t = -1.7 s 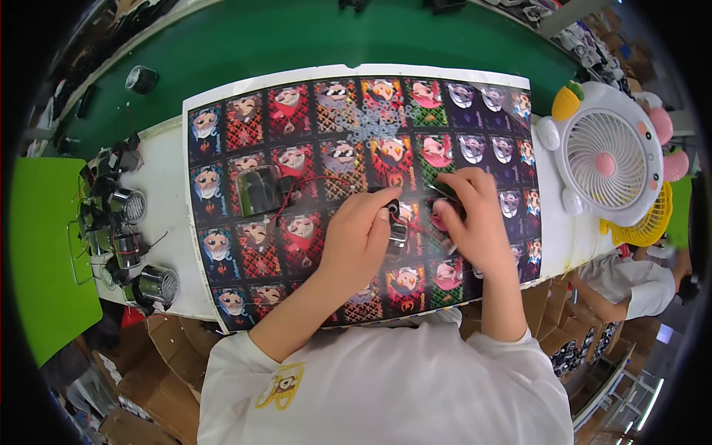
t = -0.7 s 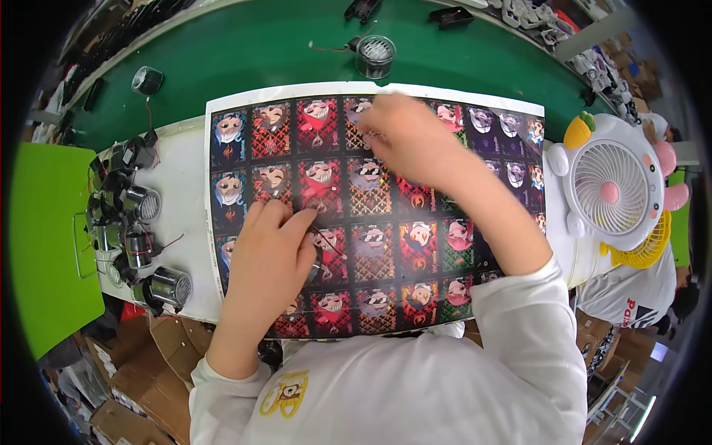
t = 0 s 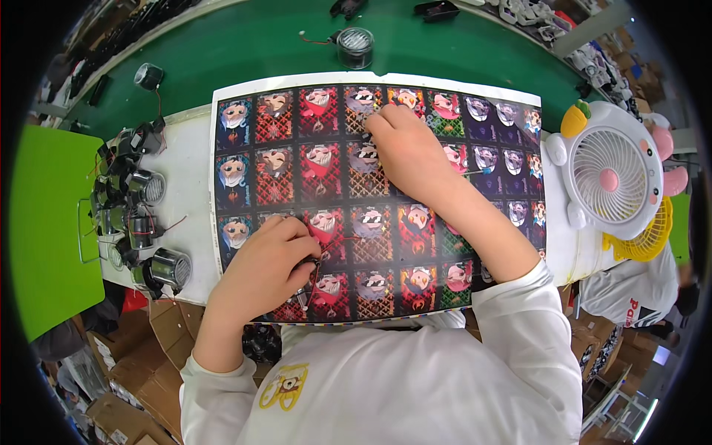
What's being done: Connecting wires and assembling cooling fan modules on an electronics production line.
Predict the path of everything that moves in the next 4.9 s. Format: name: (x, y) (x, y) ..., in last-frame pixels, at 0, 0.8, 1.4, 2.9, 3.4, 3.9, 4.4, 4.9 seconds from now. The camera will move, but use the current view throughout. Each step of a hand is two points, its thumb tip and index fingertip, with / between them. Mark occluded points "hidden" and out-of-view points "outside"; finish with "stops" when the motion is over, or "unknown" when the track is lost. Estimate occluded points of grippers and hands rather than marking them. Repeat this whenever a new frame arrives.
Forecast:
black and chrome fan module: (303, 278) (373, 255) hidden (408, 221) (407, 242) (410, 235) (407, 231) (406, 230)
thin metal pick with blue handle: (473, 172) (473, 172) (473, 172) (473, 172) (473, 172) (451, 171) (425, 226) (425, 231)
left hand: (301, 266)/(315, 255) (381, 231)/(388, 222) (408, 213)/(419, 203) (396, 222)/(400, 198) (400, 225)/(420, 201) (405, 223)/(418, 200) (403, 220)/(416, 197) (396, 220)/(414, 197)
right hand: (380, 143)/(371, 133) (391, 256)/(393, 249) (423, 224)/(435, 209) (470, 199)/(467, 206) (420, 225)/(414, 217) (466, 175)/(469, 169) (421, 234)/(420, 223) (427, 239)/(421, 225)

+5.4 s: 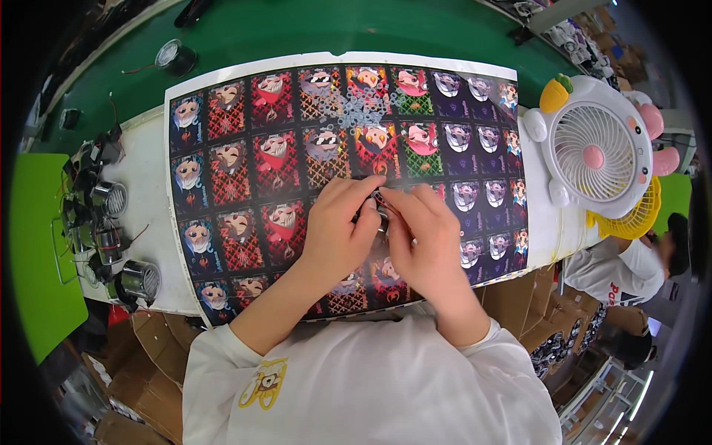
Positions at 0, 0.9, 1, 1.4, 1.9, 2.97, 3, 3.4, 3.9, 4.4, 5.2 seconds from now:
black and chrome fan module: (378, 217) (334, 227) (332, 226) (321, 252) (325, 216) (413, 224) (412, 223) (415, 225) (402, 216) (404, 211) (405, 209)
thin metal pick with blue handle: (387, 209) (441, 163) (446, 158) (446, 158) (446, 158) (446, 158) (446, 158) (446, 158) (427, 200) (415, 208) (415, 192)
left hand: (368, 205)/(379, 181) (324, 261)/(341, 259) (340, 265)/(357, 259) (356, 245)/(366, 232) (385, 243)/(393, 231) (402, 213)/(413, 183) (401, 213)/(413, 185) (403, 212)/(415, 183) (394, 208)/(398, 176) (400, 206)/(406, 178) (394, 198)/(407, 171)
right hand: (398, 211)/(388, 192) (360, 148)/(358, 135) (360, 138)/(362, 133) (399, 235)/(399, 233) (405, 237)/(400, 218) (426, 206)/(421, 196) (418, 209)/(415, 200) (423, 205)/(418, 198) (431, 210)/(433, 202) (422, 221)/(418, 207) (422, 214)/(416, 188)

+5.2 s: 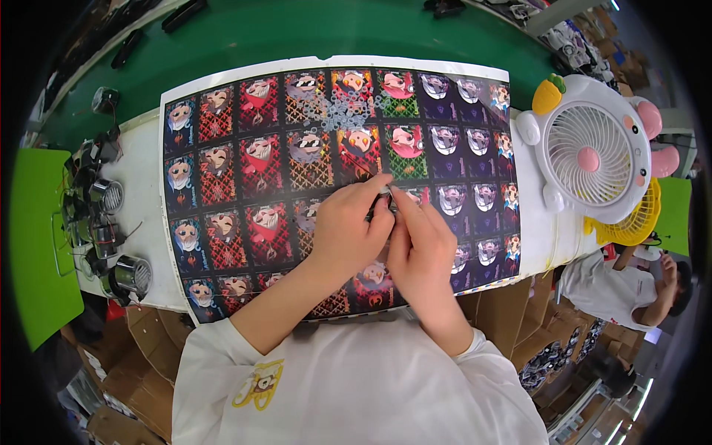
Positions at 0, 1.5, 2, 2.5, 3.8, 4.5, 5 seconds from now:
black and chrome fan module: (384, 211) (315, 11) stops
black and chrome fan module: (131, 274) (137, 248) (284, 257) hidden (340, 230) (342, 231) (342, 222)
thin metal pick with blue handle: (392, 194) hidden (427, 172) (427, 172) (427, 172) (382, 190) (343, 209)
left hand: (376, 201)/(389, 173) (149, 273)/(148, 259) (301, 237)/(309, 229) (320, 226)/(322, 211) (337, 219)/(344, 189) (331, 215)/(346, 186) (332, 211)/(344, 185)
right hand: (404, 217)/(396, 190) (317, 93)/(316, 79) (329, 139)/(323, 130) (328, 218)/(327, 207) (351, 209)/(344, 201) (396, 201)/(401, 198) (362, 224)/(353, 206)

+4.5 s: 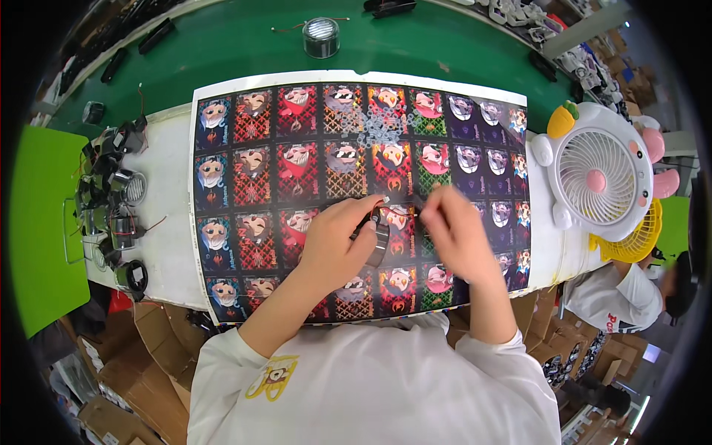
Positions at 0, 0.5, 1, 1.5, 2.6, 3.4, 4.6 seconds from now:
black and chrome fan module: (376, 239) (376, 230) (378, 241) (379, 244) (342, 248) (359, 248) (365, 238)
thin metal pick with blue handle: (418, 204) (384, 219) (412, 196) (436, 176) hidden (463, 173) (463, 173)
left hand: (365, 224)/(380, 197) (365, 220)/(378, 196) (366, 223)/(376, 201) (369, 218)/(383, 203) (329, 225)/(334, 206) (362, 229)/(359, 211) (363, 219)/(366, 198)
right hand: (425, 214)/(431, 212) (394, 234)/(388, 216) (410, 222)/(389, 204) (450, 181)/(448, 182) (351, 158)/(346, 151) (383, 216)/(380, 212) (375, 206)/(368, 198)

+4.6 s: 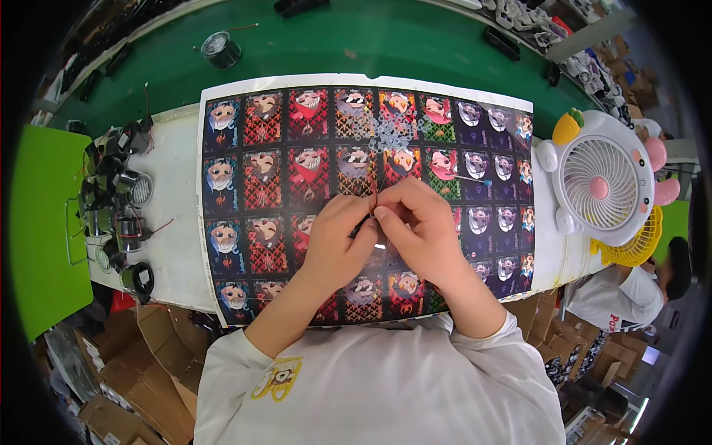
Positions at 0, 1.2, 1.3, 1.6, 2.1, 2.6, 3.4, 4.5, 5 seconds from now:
black and chrome fan module: (375, 243) (378, 236) (377, 236) (389, 244) (387, 250) (389, 245) hidden (211, 60) (211, 60)
thin metal pick with blue handle: (472, 179) (388, 228) (387, 229) (393, 228) (403, 226) (405, 214) hidden hidden hidden
left hand: (373, 223)/(376, 202) (370, 224)/(381, 199) (370, 223)/(381, 198) (376, 228)/(389, 205) (379, 233)/(392, 209) (379, 223)/(387, 215) (283, 35)/(283, 28) unknown
right hand: (385, 211)/(379, 203) (394, 235)/(392, 229) (394, 234)/(392, 228) (414, 200)/(415, 192) (400, 230)/(398, 221) (399, 221)/(399, 215) (475, 189)/(483, 169) (485, 182)/(491, 167) (481, 180)/(486, 165)

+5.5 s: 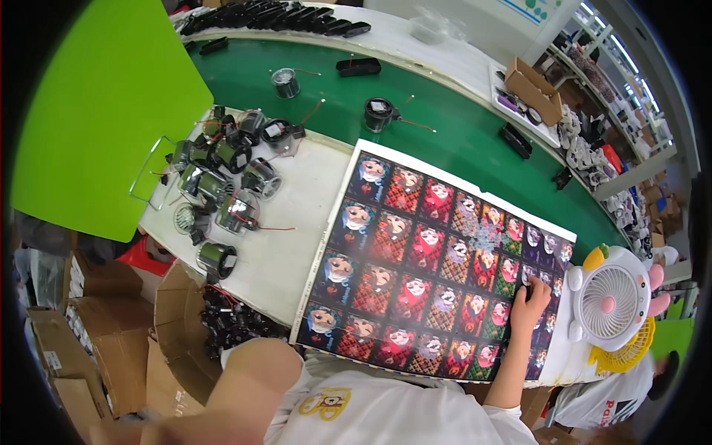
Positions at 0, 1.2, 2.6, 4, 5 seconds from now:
black and chrome fan module: (191, 220) (225, 215) (342, 264) stops
black and chrome fan module: (260, 178) (260, 178) (385, 163) (362, 171) (362, 171)
black and chrome fan module: (278, 136) (278, 136) (385, 191) stops
black and chrome fan module: (253, 125) (253, 125) (253, 125) (296, 133) (352, 165)
black and chrome fan module: (205, 152) (205, 152) (217, 149) (229, 164) (229, 164)
right hand: (524, 290)/(531, 280) (301, 155)/(298, 111) (379, 167)/(381, 152) (311, 159)/(295, 117) (425, 342)/(444, 288)

